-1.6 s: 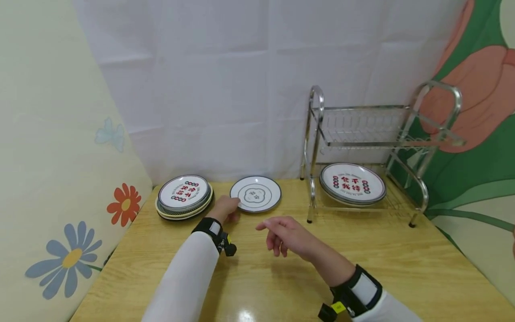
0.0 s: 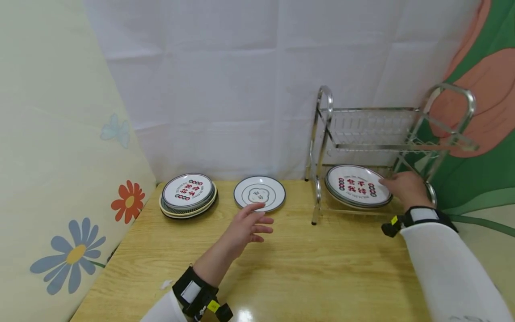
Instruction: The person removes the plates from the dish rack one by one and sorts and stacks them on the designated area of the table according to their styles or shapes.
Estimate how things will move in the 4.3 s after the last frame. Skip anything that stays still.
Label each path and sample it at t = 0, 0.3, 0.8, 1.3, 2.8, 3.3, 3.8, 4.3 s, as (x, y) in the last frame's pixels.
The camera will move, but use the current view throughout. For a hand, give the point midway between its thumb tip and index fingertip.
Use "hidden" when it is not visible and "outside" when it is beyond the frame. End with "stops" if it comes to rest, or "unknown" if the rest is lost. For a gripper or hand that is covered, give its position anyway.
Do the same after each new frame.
white plate with red Chinese characters: (358, 185) (358, 185) (359, 185) (363, 186) hidden (324, 201) (282, 203) (275, 202)
left hand: (276, 209) (275, 212) (275, 213) (275, 214) (271, 211) (269, 205) (253, 191) (253, 198)

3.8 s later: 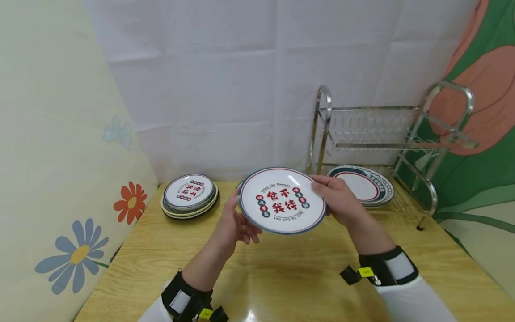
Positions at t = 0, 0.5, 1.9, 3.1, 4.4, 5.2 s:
white plate with red Chinese characters: (282, 201) (275, 201) (258, 168) (258, 192) stops
left hand: (253, 191) (254, 197) (243, 171) (243, 190) (246, 196) (249, 187)
right hand: (318, 181) (314, 183) (278, 214) (275, 220) (276, 219) (313, 194)

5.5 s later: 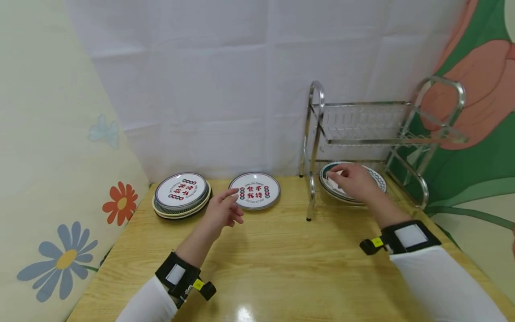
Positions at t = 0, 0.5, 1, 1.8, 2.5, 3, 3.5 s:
left hand: (249, 192) (259, 206) (258, 208) stops
right hand: (339, 173) (385, 174) (389, 185) (391, 189) unknown

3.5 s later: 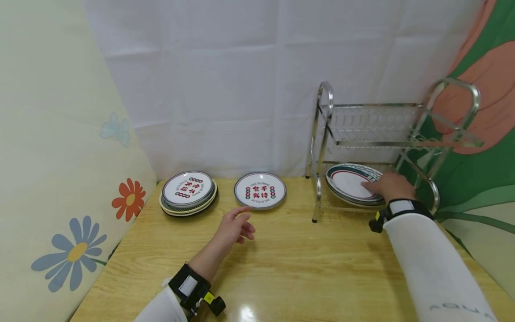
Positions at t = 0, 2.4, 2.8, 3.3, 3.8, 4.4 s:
teal-rimmed plate with red ring: (355, 183) (361, 185) (321, 191) (276, 200) (270, 203) (267, 190)
left hand: (261, 211) (256, 205) (260, 200) (252, 194) (254, 201) (253, 192)
right hand: (386, 187) (391, 169) (346, 166) (309, 176) (305, 182) (310, 178)

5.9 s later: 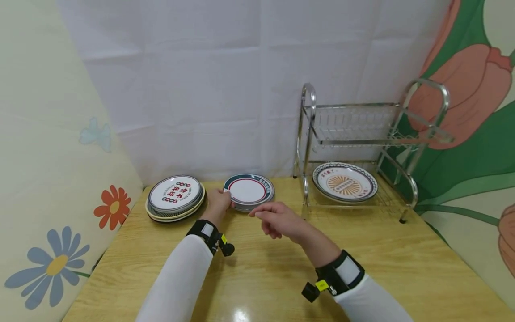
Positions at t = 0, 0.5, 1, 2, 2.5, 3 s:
left hand: (237, 195) (239, 199) (238, 197) (237, 195) (242, 190) (248, 203)
right hand: (263, 216) (263, 217) (263, 216) (264, 215) (288, 200) (344, 174)

